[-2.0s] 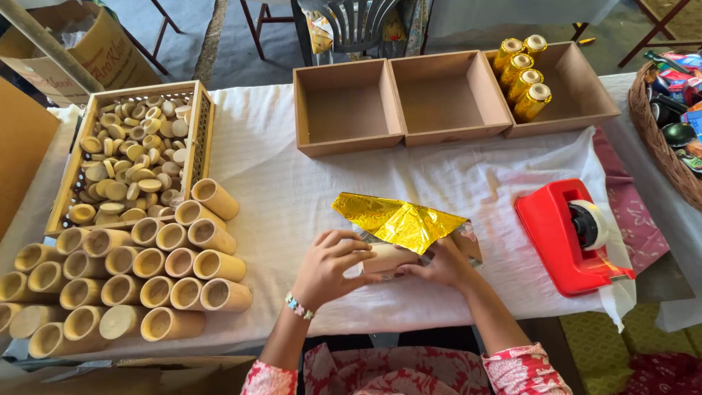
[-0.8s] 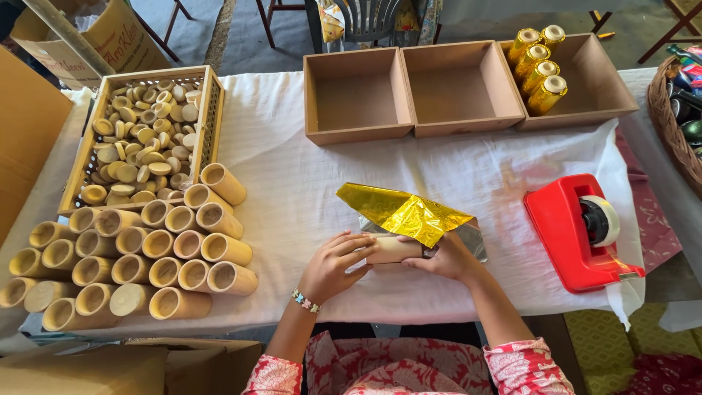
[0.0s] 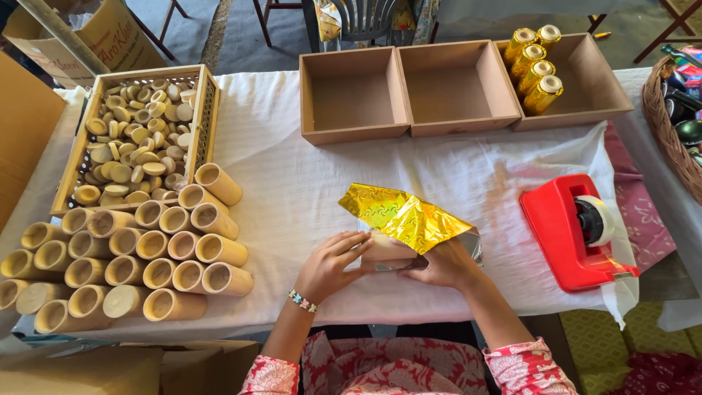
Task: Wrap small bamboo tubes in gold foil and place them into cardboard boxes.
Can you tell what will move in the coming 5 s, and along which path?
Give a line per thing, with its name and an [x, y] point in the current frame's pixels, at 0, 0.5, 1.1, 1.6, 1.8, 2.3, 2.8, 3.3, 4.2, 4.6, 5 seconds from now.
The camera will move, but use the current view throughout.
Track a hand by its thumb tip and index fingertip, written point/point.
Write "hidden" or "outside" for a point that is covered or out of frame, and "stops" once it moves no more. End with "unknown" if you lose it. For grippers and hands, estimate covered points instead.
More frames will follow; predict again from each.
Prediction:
left hand: [371, 269]/[372, 239] [371, 263]/[371, 234] [372, 259]/[370, 235] [376, 272]/[375, 250] [375, 268]/[373, 245] [375, 260]/[372, 240] [372, 249]/[367, 239] [371, 245]/[366, 240] [357, 226]/[368, 228] [357, 222]/[356, 210] [375, 266]/[369, 234]
right hand: [400, 275]/[398, 236] [401, 267]/[396, 231] [410, 264]/[409, 238] [413, 281]/[412, 252] [411, 244]/[407, 219] [412, 208]/[411, 203] [411, 211]/[412, 210] [404, 247]/[405, 242] [401, 258]/[390, 236] stops

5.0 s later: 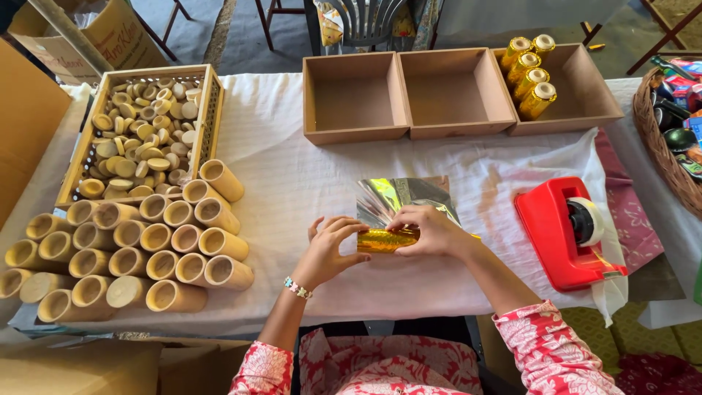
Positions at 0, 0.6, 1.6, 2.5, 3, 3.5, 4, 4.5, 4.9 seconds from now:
left hand: [371, 260]/[366, 229] [369, 252]/[365, 225] [369, 244]/[363, 220] [366, 242]/[360, 220] [366, 242]/[359, 222] [365, 240]/[357, 219] [364, 235]/[354, 219] [364, 251]/[354, 212] [363, 246]/[358, 210]
right hand: [399, 251]/[390, 230] [441, 184]/[452, 177] [468, 198]/[475, 208] [469, 229]/[474, 220] [487, 212]/[492, 210] [382, 250]/[380, 228] [381, 241]/[377, 221] [381, 246]/[377, 222] [385, 241]/[378, 216]

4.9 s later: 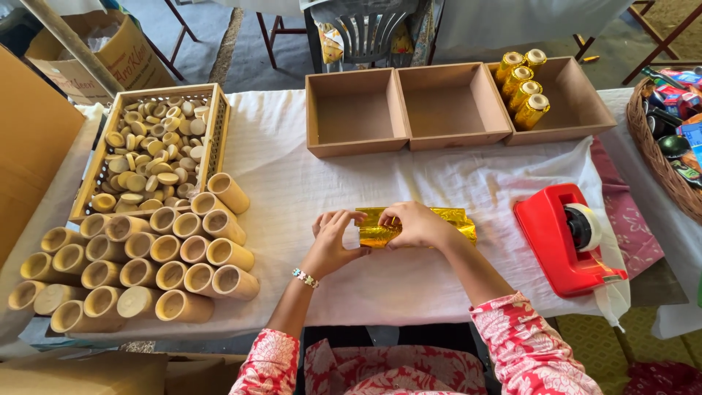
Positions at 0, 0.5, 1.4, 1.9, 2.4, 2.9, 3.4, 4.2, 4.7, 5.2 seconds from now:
gold foil sheet: [416, 227] [416, 226] [407, 222] [407, 217] [411, 223] [412, 219] [413, 218] [414, 214] [414, 207] [412, 203]
left hand: [369, 253]/[364, 217] [371, 252]/[366, 225] [370, 256]/[367, 227] [372, 252]/[368, 224] [370, 243]/[360, 222] [370, 239]/[361, 219] [371, 243]/[359, 222] [371, 234]/[364, 212] [368, 215]/[364, 209] [371, 217]/[362, 203]
right hand: [391, 248]/[384, 224] [386, 212]/[393, 217] [386, 175]/[381, 179] [416, 238]/[417, 220] [450, 224]/[447, 215] [465, 208]/[473, 206] [388, 231]/[389, 215] [390, 227]/[403, 217] [386, 211]/[402, 196] [391, 223]/[386, 201]

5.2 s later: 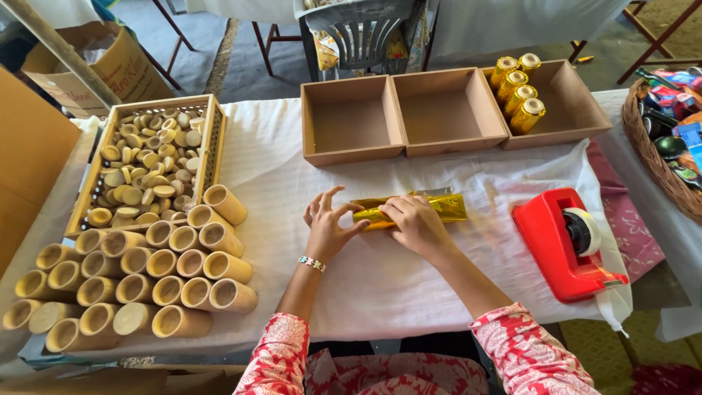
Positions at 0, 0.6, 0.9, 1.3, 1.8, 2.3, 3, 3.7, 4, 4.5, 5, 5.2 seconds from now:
gold foil sheet: [409, 211] [412, 233] [418, 263] [417, 260] [416, 246] [413, 235] [411, 224] [409, 214] stops
left hand: [368, 225]/[359, 211] [368, 258]/[365, 239] [372, 291]/[369, 270] [371, 289]/[373, 267] [369, 263]/[368, 251] [365, 243]/[366, 234] [360, 233]/[363, 224] [359, 230]/[361, 223] [366, 234]/[362, 221] [362, 232]/[365, 212] stops
right hand: [389, 231]/[383, 209] [393, 252]/[384, 230] [400, 284]/[389, 258] [394, 281]/[394, 257] [392, 255]/[395, 241] [392, 249]/[390, 230] [392, 229]/[387, 222] [390, 221]/[388, 214] [391, 226]/[386, 207] stops

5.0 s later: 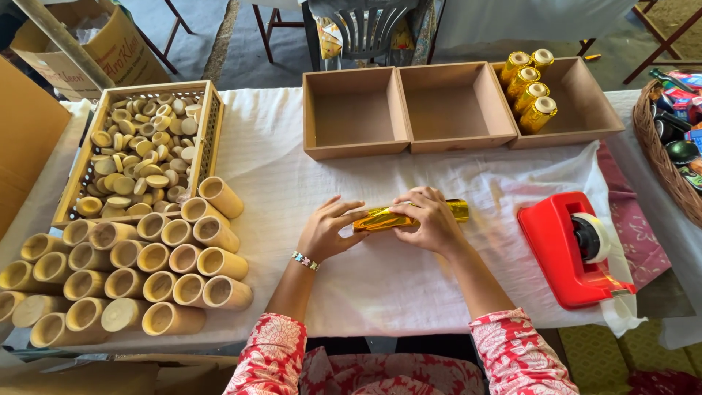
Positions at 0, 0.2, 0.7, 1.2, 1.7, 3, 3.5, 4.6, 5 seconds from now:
piece of clear tape: hidden hidden hidden hidden hidden hidden [621, 286] [620, 299] [607, 305]
right hand: [396, 230]/[393, 211] [395, 228]/[392, 211] [396, 229]/[392, 213] [396, 229]/[393, 213] [499, 239]/[492, 241] [629, 279]/[620, 279] [652, 284]/[664, 271] [638, 301]/[638, 299] [610, 313]/[611, 307]

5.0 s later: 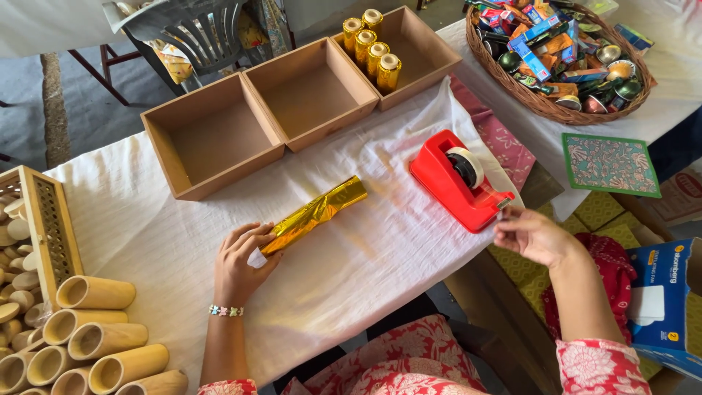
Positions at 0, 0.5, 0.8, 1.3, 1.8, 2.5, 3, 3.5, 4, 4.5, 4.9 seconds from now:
gold foil sheet: [313, 215] [312, 216] [313, 218] [315, 219] [316, 219] [314, 218] [314, 218] [316, 217] [331, 210] [334, 210] [258, 195]
piece of clear tape: [500, 218] [404, 245] [327, 235] [296, 227] [297, 226] [292, 228] hidden hidden hidden hidden hidden
left hand: [278, 251]/[272, 237] [283, 253]/[272, 240] [283, 254]/[274, 242] [282, 254]/[278, 245] [283, 253]/[280, 245] [283, 252]/[279, 248] [283, 252]/[277, 246] [293, 249]/[278, 243] [307, 240]/[290, 237] [312, 240]/[306, 216] [294, 221]/[276, 200]
right hand: [504, 223]/[504, 218] [411, 250]/[405, 242] [333, 249]/[332, 246] [297, 233]/[295, 220] [294, 229]/[298, 225] [290, 231]/[300, 228] [292, 232]/[292, 226] [313, 215]/[317, 211] [322, 211]/[325, 212] [337, 206]/[337, 210] [362, 188]/[350, 193]

